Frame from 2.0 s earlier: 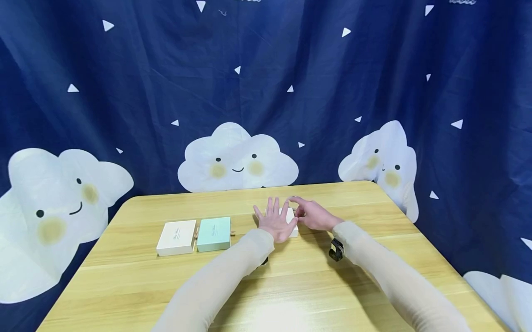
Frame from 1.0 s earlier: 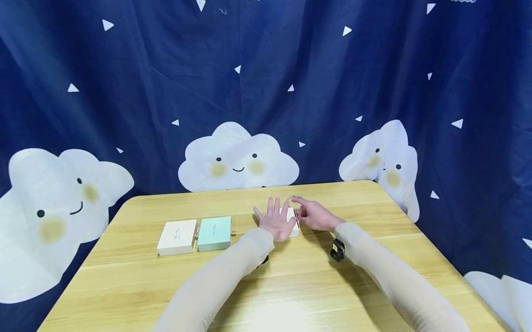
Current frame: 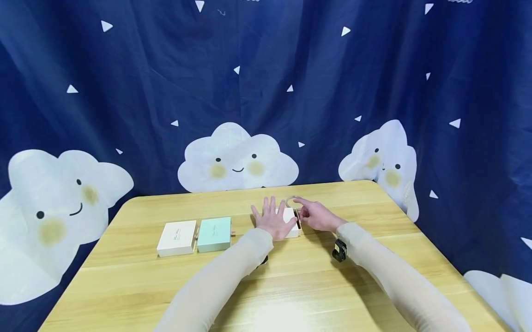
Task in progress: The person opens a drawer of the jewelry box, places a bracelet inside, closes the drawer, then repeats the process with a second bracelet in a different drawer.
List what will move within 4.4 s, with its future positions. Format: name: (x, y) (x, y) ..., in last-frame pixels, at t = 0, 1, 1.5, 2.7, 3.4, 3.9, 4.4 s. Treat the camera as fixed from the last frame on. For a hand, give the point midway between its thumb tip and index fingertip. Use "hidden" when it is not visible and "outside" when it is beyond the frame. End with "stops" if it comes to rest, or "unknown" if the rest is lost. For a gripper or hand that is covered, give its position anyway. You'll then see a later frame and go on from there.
right hand: (295, 210) (301, 210) (305, 210) (310, 208) (299, 198) (294, 199) (291, 200)

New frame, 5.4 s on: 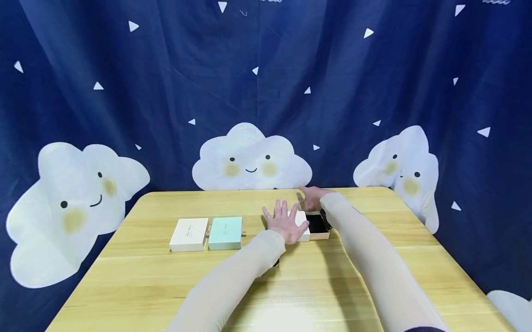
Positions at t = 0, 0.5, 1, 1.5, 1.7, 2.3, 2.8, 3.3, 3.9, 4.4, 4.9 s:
pale bangle bracelet: (305, 204) (306, 201) (309, 201) (310, 208) (310, 212) (315, 216) (315, 221) stops
right hand: (300, 199) (301, 196) (302, 194) (305, 202) (306, 206) (310, 211) (311, 216) (307, 218) (304, 219) (309, 217) (315, 219)

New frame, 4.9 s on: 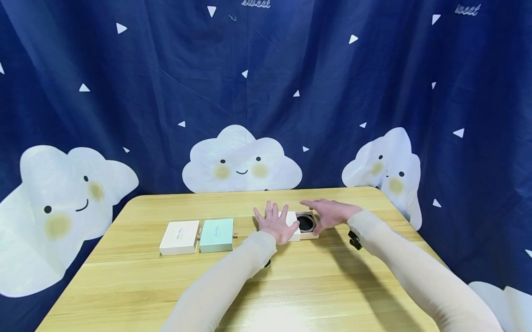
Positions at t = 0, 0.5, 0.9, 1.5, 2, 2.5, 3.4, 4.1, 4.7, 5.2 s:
right hand: (305, 219) (308, 220) (308, 220) (306, 220) (303, 220) (300, 221) (301, 219) (299, 219) (294, 219) (294, 219)

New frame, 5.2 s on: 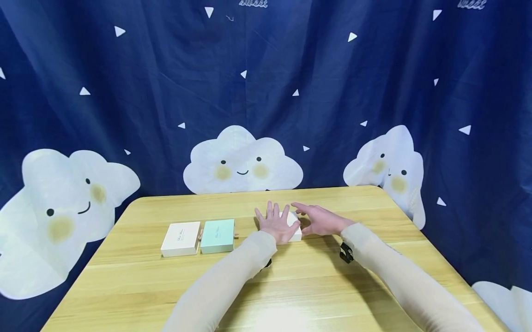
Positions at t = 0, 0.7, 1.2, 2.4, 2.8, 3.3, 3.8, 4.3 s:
white jewelry box with sliding drawer: (288, 226) (288, 227) (286, 228) (283, 227) (278, 228) (267, 230) (259, 232) (256, 233)
right hand: (295, 220) (295, 223) (294, 223) (292, 221) (285, 220) (274, 222) (267, 225) (263, 227)

